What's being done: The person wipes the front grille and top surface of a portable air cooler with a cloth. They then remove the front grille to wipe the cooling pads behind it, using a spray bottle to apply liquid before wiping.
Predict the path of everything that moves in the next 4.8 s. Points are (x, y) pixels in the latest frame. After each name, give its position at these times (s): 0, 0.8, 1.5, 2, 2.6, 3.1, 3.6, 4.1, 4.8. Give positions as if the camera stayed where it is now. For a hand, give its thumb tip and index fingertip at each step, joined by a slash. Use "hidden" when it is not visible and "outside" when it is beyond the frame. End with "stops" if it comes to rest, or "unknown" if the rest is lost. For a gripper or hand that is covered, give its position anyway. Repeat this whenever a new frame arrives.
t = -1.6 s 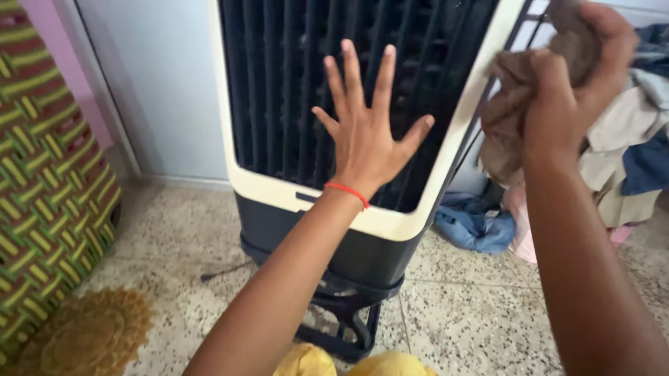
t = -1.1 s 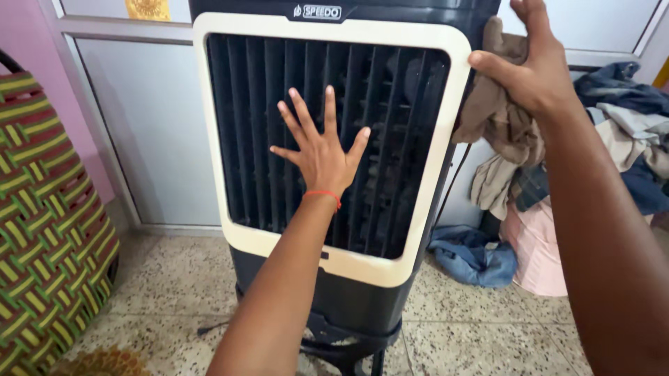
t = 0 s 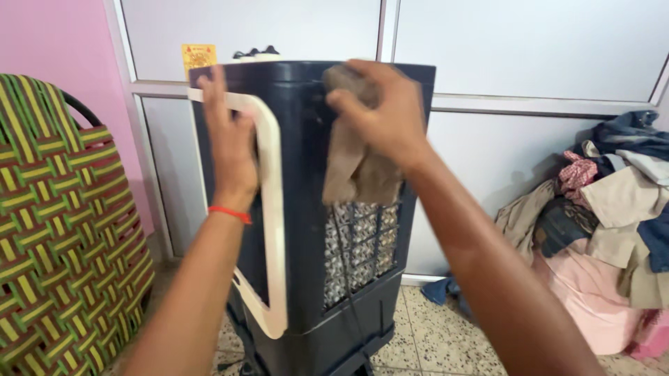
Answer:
dark blue air cooler: (308, 214) (310, 205) (317, 194) (315, 198) (322, 192) stops
brown cleaning cloth: (358, 151) (415, 119) (395, 120) (387, 127) (335, 126) (380, 132) (343, 142) (342, 137) (374, 141)
left hand: (253, 111)/(216, 72) (326, 128)/(271, 63) (268, 114)/(209, 54) (281, 101)/(225, 35) (269, 80)/(260, 42) (275, 86)/(262, 42) (274, 92)/(261, 47) (276, 92)/(261, 50) (275, 99)/(257, 49)
right hand: (337, 100)/(353, 66) (423, 63)/(424, 65) (400, 65)/(422, 54) (397, 77)/(428, 56) (273, 88)/(271, 51) (397, 73)/(416, 46) (323, 83)/(327, 48) (296, 89)/(290, 59) (378, 83)/(391, 55)

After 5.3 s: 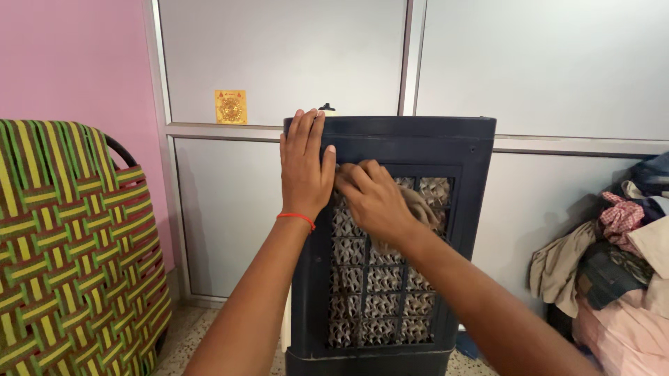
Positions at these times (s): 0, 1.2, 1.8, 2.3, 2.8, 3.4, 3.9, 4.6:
brown cleaning cloth: (402, 209) (332, 255) outside outside outside outside outside outside
left hand: (331, 149)/(321, 115) (336, 273)/(327, 235) outside/(271, 375) outside outside outside outside outside
right hand: (351, 189)/(336, 171) (337, 253)/(337, 217) outside/(278, 363) outside outside outside outside outside

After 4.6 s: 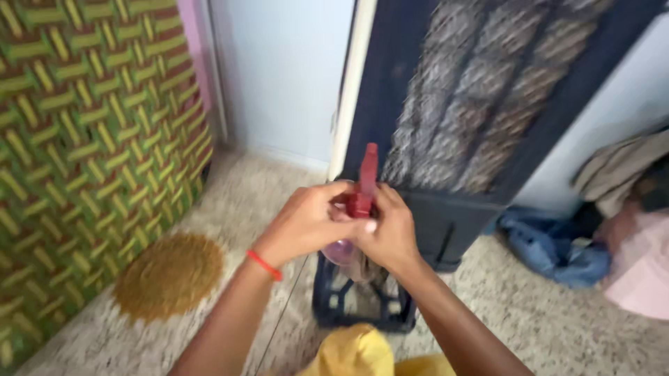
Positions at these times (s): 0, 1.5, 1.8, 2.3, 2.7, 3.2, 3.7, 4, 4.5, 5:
brown cleaning cloth: (364, 261) outside outside outside outside outside outside outside outside outside
pink spray bottle with red trigger: (350, 221) outside outside outside outside outside outside outside stops
left hand: (369, 225)/(365, 202) outside outside outside outside outside outside outside outside outside
right hand: (343, 220)/(356, 195) outside outside outside outside outside outside outside outside outside

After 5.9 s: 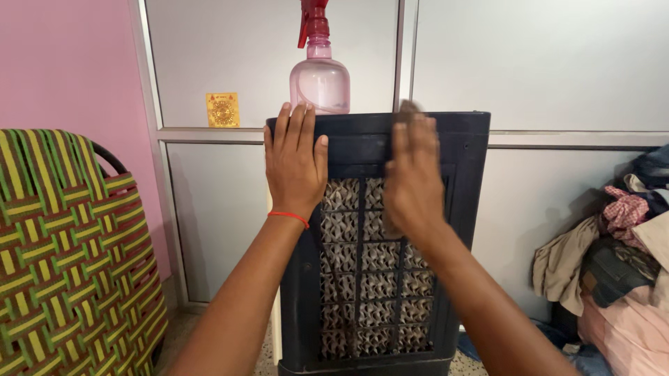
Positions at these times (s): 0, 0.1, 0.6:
brown cleaning cloth: (402, 172) (409, 189) (428, 180)
right hand: (391, 161)/(399, 124) (366, 175)/(356, 135) (440, 156)/(435, 117)

